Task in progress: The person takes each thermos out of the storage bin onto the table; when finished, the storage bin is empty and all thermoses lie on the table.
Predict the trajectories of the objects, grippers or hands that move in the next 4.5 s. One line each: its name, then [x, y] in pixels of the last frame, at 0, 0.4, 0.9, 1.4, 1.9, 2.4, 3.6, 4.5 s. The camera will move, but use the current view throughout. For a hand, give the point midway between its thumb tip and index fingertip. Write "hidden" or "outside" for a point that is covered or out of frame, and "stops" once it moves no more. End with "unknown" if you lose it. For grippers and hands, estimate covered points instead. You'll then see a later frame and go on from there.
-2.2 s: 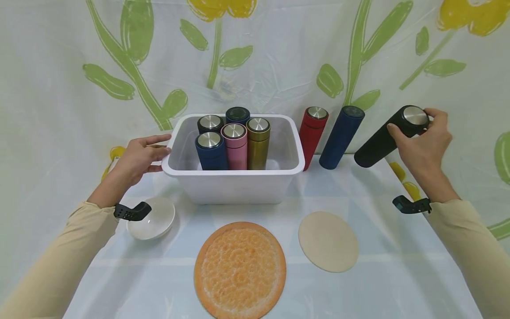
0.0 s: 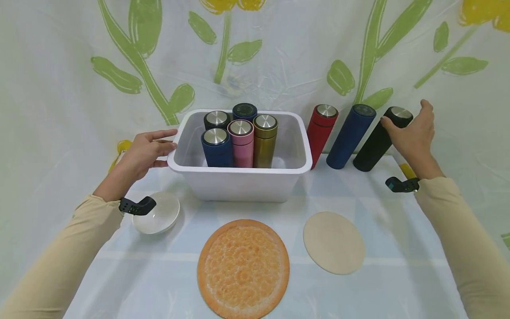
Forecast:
right hand: [406, 106] [402, 101] [384, 104] [352, 110] [330, 118] [309, 124] [270, 123] [260, 127]

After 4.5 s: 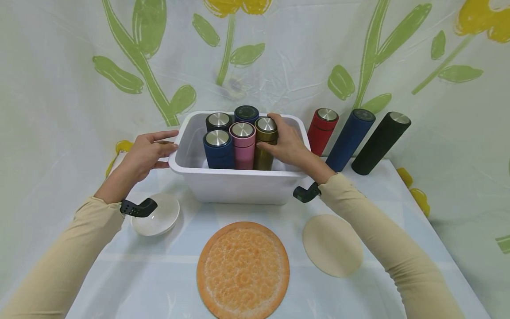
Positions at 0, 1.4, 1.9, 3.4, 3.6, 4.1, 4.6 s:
gold thermos: [265, 145] [280, 139] [291, 135] [369, 122] [377, 125] [402, 132] [429, 142]
right hand: [261, 129] [284, 123] [297, 120] [391, 114] [401, 117] [425, 126] [453, 135]

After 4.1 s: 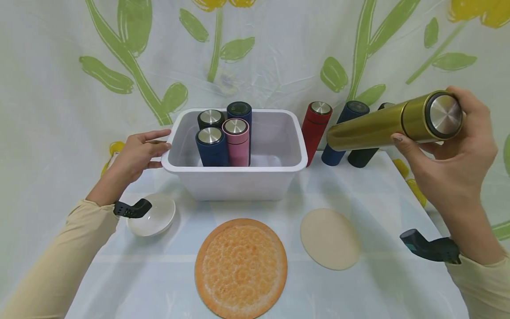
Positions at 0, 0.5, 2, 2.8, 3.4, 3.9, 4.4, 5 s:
gold thermos: [394, 123] [421, 133] [431, 145] [414, 141] [404, 136] [397, 134] [404, 134] [400, 144]
right hand: [417, 115] [446, 124] [452, 126] [428, 124] [423, 119] [417, 114] [424, 116] [440, 112]

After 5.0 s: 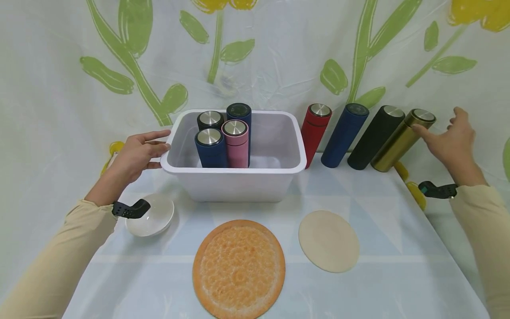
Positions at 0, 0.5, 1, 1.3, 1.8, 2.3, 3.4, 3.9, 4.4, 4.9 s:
right hand: [440, 115] [434, 112] [401, 114] [380, 112] [355, 114] [326, 118] [266, 129] [246, 129] [234, 131] [237, 135]

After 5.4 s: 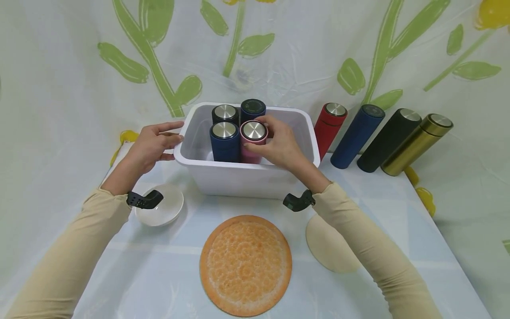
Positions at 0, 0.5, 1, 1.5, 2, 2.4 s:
pink thermos: [252, 144] [257, 146] [276, 142] [296, 132] [314, 119] [332, 106]
right hand: [249, 134] [252, 142] [276, 132] [306, 116] [327, 100] [347, 86]

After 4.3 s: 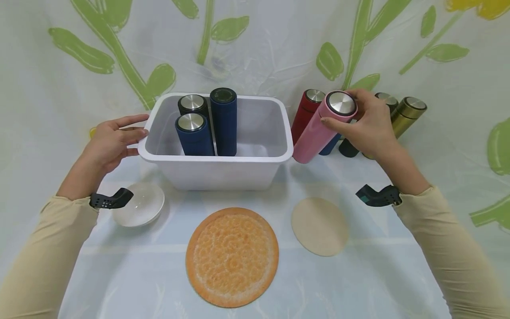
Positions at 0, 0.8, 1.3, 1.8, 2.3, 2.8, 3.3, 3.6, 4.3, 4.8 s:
pink thermos: [323, 128] [307, 144] [306, 142] [307, 143] [303, 146] stops
right hand: [331, 109] [316, 125] [315, 123] [316, 122] [320, 107] [295, 94] [265, 101] [250, 103] [224, 98] [216, 94]

